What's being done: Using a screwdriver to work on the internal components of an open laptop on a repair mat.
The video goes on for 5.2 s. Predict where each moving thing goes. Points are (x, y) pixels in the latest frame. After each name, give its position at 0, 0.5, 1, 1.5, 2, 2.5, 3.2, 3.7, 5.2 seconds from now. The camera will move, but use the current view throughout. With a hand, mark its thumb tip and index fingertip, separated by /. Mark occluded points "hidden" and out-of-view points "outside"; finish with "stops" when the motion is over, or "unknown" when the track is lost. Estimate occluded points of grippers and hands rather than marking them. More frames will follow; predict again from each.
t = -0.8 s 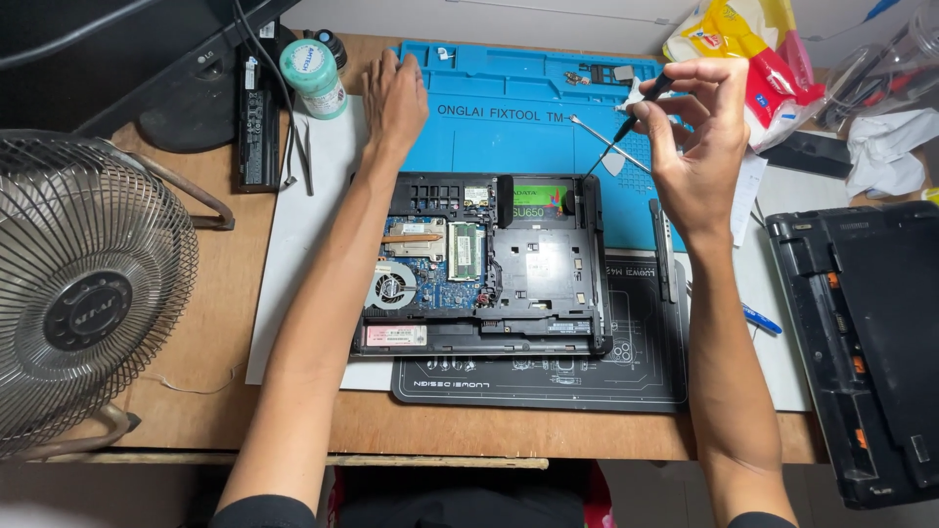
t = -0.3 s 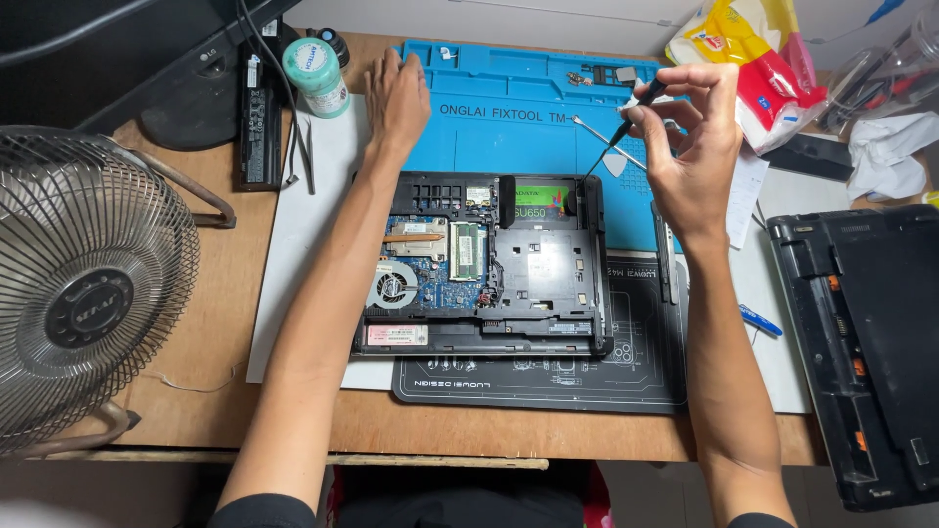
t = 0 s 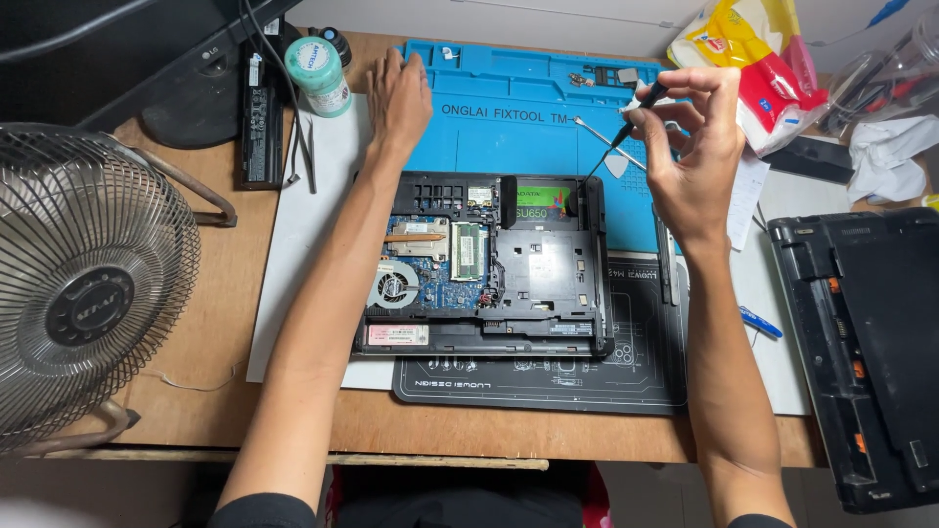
black precision screwdriver: (627, 129) (626, 131) (626, 133) (629, 134) (613, 140) (618, 138) (612, 139) (606, 136) (614, 107)
left hand: (419, 78)/(417, 73) (420, 78)/(417, 73) (419, 78)/(416, 70) (418, 77)/(417, 72) (420, 76)/(417, 71) (420, 79)/(418, 73) (456, 87)/(459, 87) (441, 76)/(445, 82) (524, 149)/(523, 154)
right hand: (632, 108)/(670, 86) (630, 110)/(666, 88) (630, 110)/(666, 91) (630, 109)/(673, 93) (618, 123)/(646, 117) (626, 117)/(653, 102) (611, 121)/(641, 98) (614, 116)/(639, 101) (647, 92)/(711, 82)

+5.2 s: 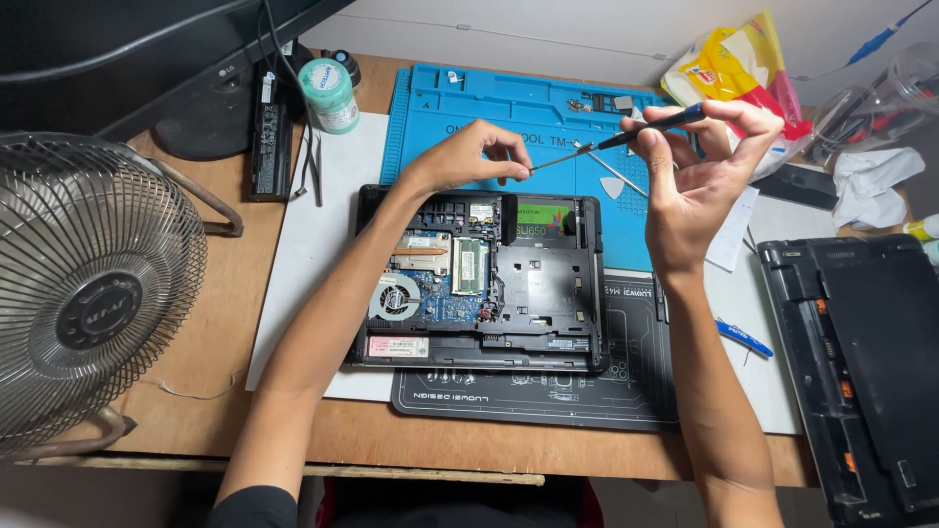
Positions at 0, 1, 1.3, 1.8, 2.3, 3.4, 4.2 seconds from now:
black precision screwdriver: (619, 139) (624, 164) (623, 176) (621, 179) (618, 191) (631, 236) (621, 222)
left hand: (530, 174)/(529, 178) (421, 104)/(422, 106) (422, 110)/(421, 107) (420, 112)/(421, 110) (418, 113)/(419, 111) (422, 112)/(422, 108) (444, 104)/(444, 108)
right hand: (650, 126)/(710, 121) (625, 148)/(668, 122) (621, 161)/(659, 130) (613, 171)/(654, 142) (606, 186)/(653, 158) (644, 234)/(685, 224) (632, 217)/(665, 206)

